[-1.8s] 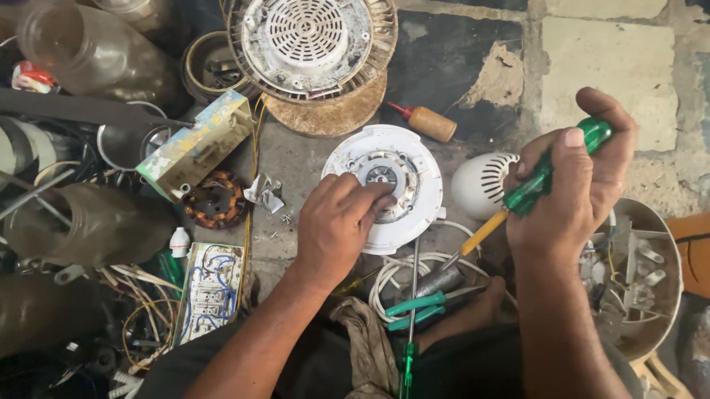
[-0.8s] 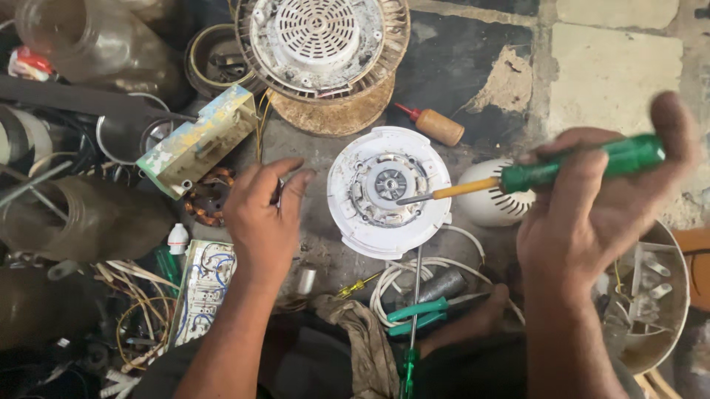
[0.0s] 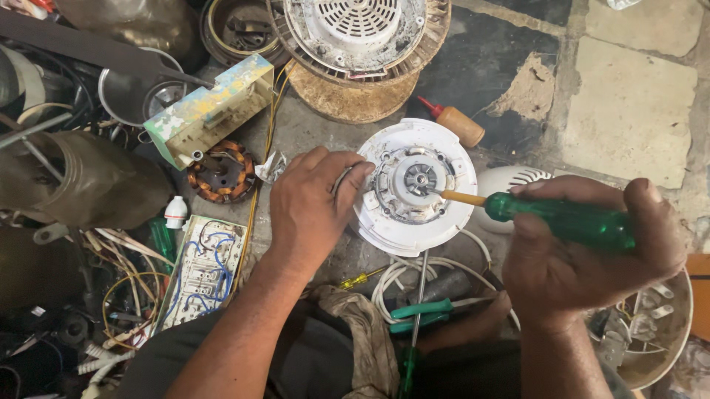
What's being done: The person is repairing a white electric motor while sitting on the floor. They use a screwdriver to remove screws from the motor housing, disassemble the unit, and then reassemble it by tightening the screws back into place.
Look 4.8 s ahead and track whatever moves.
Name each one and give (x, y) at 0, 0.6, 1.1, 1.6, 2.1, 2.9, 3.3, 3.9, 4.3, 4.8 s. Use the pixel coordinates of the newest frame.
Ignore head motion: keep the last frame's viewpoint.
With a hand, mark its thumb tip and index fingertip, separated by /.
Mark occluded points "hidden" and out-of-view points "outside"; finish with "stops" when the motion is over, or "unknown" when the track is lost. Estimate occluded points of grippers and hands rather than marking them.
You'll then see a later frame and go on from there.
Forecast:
green-handled screwdriver with yellow sleeve: (532, 215) (533, 218) (534, 224) (564, 230) (246, 61) (272, 59) (319, 95) (552, 209) (579, 229) (475, 226)
yellow tester screwdriver: (361, 278) (361, 278) (361, 278) (361, 278) (361, 278) (342, 277) (365, 265) stops
left hand: (366, 169)/(358, 163) (381, 181)/(372, 162) (384, 189)/(379, 169) (401, 193)/(394, 160) (274, 113)/(273, 139) (295, 140)/(306, 172) (325, 183)/(325, 207) (319, 165)/(327, 148) (331, 157)/(348, 163) (378, 189)/(390, 181)
right hand: (542, 210)/(663, 194) (535, 209)/(656, 203) (524, 213)/(641, 203) (564, 223)/(707, 219) (374, 283)/(359, 271) (369, 294)/(360, 281) (384, 266)/(401, 227) (562, 198)/(585, 184) (587, 206)/(579, 189) (433, 226)/(431, 208)

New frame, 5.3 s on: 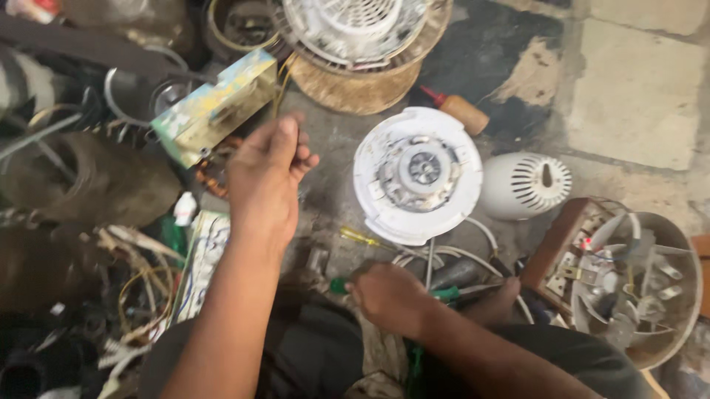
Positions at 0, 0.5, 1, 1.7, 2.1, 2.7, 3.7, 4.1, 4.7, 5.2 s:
green-handled screwdriver with yellow sleeve: (339, 286) (355, 273) (372, 260) stops
yellow tester screwdriver: (361, 237) (423, 207) (554, 144) (544, 143) (537, 147) (538, 142) (509, 148) (513, 139) stops
left hand: (287, 126)/(297, 122) (377, 160)/(371, 153) (426, 158)/(434, 140) (449, 162)/(457, 98) (450, 168)/(468, 109) (434, 171)/(459, 111) (404, 159)/(416, 135) (409, 164)/(414, 146) (419, 170)/(415, 156) (406, 170)/(415, 148)
right hand: (347, 288)/(360, 292) (373, 272)/(368, 269) (535, 142)/(545, 118) (537, 143)/(558, 126) (524, 145)/(550, 129) (528, 142)/(554, 126) (493, 153)/(520, 127) (512, 139)/(529, 119) (515, 133)/(525, 120) (516, 133)/(529, 119)

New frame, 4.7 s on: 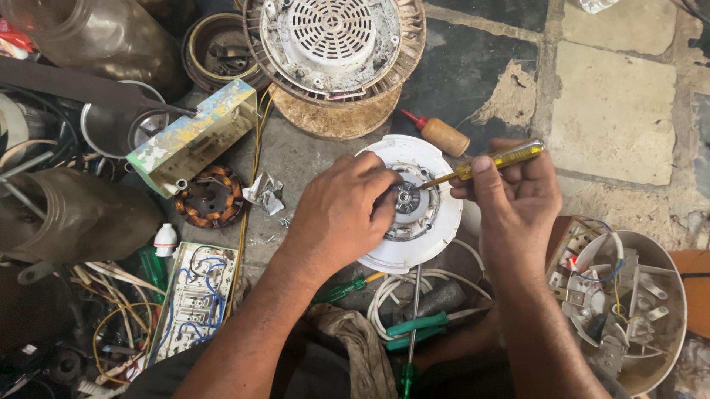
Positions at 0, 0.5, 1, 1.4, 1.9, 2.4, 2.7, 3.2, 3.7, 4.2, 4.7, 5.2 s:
yellow tester screwdriver: (483, 165) (485, 165) (456, 190) (442, 197) (483, 181) (511, 171) (550, 158) (532, 162) (521, 162) (530, 161) (541, 162) (539, 162)
left hand: (393, 198)/(388, 184) (380, 199)/(389, 177) (379, 198)/(390, 176) (377, 196)/(391, 173) (269, 141)/(266, 114) (288, 154)/(290, 140) (288, 145)/(290, 145) (301, 173)/(305, 169) (358, 140)/(345, 135) (383, 172)/(389, 154) (414, 199)/(419, 191) (402, 192)/(430, 192)
right hand: (485, 160)/(494, 146) (486, 160)/(498, 145) (438, 196)/(461, 165) (430, 199)/(462, 166) (466, 182)/(492, 151) (506, 168)/(532, 144) (545, 153)/(568, 140) (529, 158)/(544, 142) (520, 157)/(533, 140) (527, 157)/(543, 137) (540, 159)/(552, 142) (536, 155)/(547, 144)

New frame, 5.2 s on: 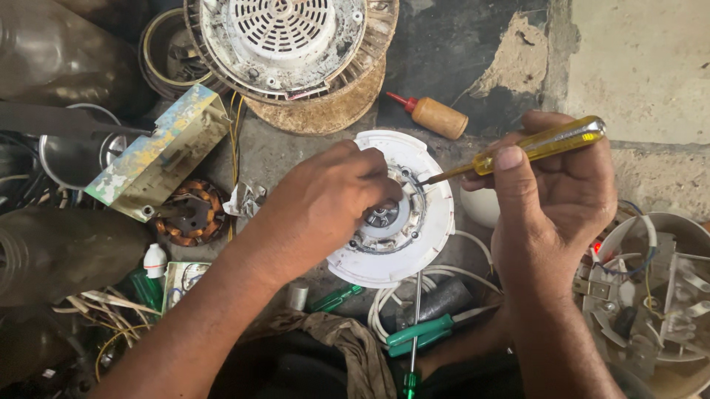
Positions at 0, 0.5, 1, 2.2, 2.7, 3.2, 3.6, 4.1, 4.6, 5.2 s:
yellow tester screwdriver: (516, 154) (507, 160) (458, 191) (403, 201) (387, 185) (390, 194) (388, 189) (394, 190) (397, 186) (413, 183)
left hand: (365, 198)/(397, 195) (356, 207)/(361, 165) (380, 233)/(362, 189) (375, 234)/(361, 192) (373, 234)/(357, 193) (373, 232)/(359, 192) (374, 235)/(358, 190) (380, 244)/(362, 191) stops
right hand: (509, 148)/(527, 129) (498, 156)/(522, 128) (456, 193)/(533, 151) (399, 192)/(410, 153) (393, 187)/(382, 142) (395, 190)/(394, 152) (394, 187)/(390, 147) (403, 184)/(398, 145) (400, 188)/(408, 147) (407, 179)/(432, 136)

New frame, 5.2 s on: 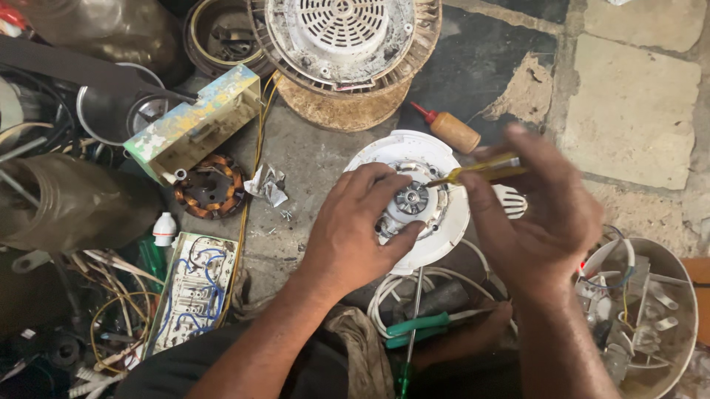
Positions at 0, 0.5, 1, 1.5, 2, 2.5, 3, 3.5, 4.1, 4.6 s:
yellow tester screwdriver: (477, 172) (468, 183) (470, 197) (475, 206) (479, 210) (485, 199) (484, 197) (480, 195) (476, 191) (504, 184)
left hand: (417, 228)/(409, 179) (417, 229)/(408, 177) (417, 229)/(408, 180) (415, 224)/(406, 179) (413, 213)/(409, 201) (419, 197)/(412, 184) (417, 200)/(412, 188) (418, 199)/(414, 185) (422, 189)/(419, 184) (366, 157)/(370, 151)
right hand: (466, 169)/(510, 130) (452, 178)/(494, 142) (461, 192)/(503, 174) (475, 206)/(523, 194) (495, 212)/(530, 206) (500, 197)/(529, 182) (507, 188)/(525, 176) (506, 186)/(519, 174) (507, 183)/(515, 172) (533, 177)/(544, 167)

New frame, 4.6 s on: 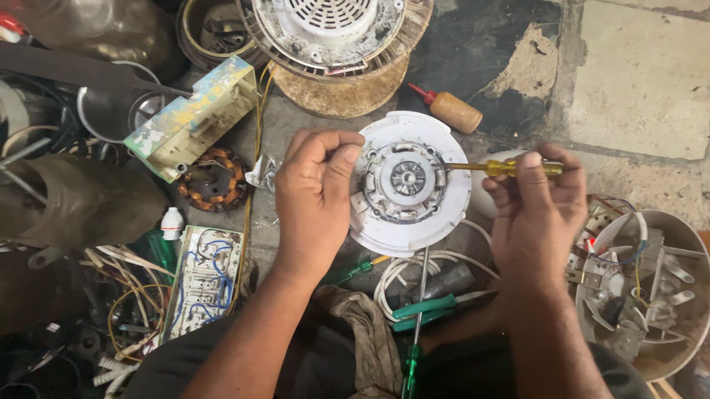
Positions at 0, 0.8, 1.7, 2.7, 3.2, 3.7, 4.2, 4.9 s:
yellow tester screwdriver: (503, 167) (515, 174) (462, 215) (475, 228) (510, 225) (515, 225) (543, 182) (460, 169)
left hand: (355, 146)/(358, 140) (387, 173)/(389, 162) (416, 208)/(421, 193) (415, 192)/(410, 186) (395, 180)/(396, 171) (396, 191)/(397, 181) (399, 195)/(392, 167) (409, 227)/(394, 161)
right hand: (532, 158)/(544, 147) (548, 164)/(559, 151) (429, 214)/(433, 204) (460, 204)/(441, 201) (516, 182)/(498, 170) (530, 174)/(513, 162) (593, 160)/(598, 127) (444, 176)/(500, 122)

